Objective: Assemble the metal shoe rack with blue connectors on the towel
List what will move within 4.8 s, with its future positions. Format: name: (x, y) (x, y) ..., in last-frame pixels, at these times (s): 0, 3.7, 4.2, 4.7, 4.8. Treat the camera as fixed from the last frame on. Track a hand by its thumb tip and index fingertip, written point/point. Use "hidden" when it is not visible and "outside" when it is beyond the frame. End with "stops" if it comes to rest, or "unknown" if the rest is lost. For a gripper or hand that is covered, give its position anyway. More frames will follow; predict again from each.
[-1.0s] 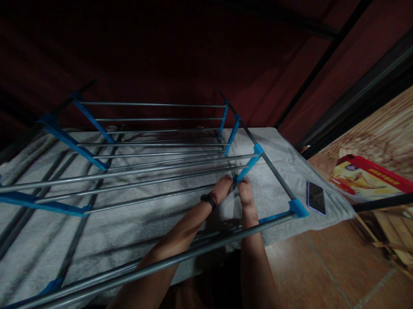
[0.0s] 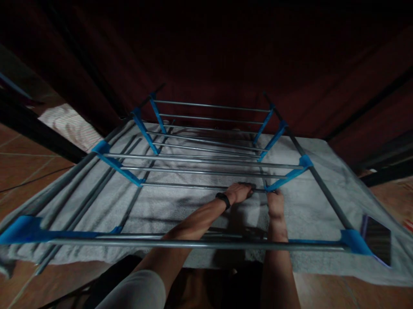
left hand: (252, 193)/(250, 193) (209, 235)/(217, 235) (86, 229)/(92, 226) (138, 185)/(140, 189) (139, 184)/(137, 190)
right hand: (269, 195)/(269, 193) (184, 187)/(181, 189) stops

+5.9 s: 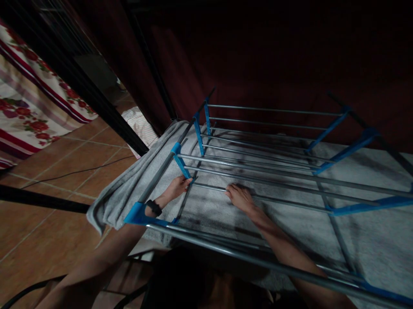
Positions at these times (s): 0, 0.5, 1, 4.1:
metal shoe rack with blue connectors: (258, 175) (259, 175) (259, 177) (250, 168)
right hand: (227, 192)/(227, 192) (225, 192)/(226, 192) (226, 191)/(226, 191) (326, 209)/(332, 213)

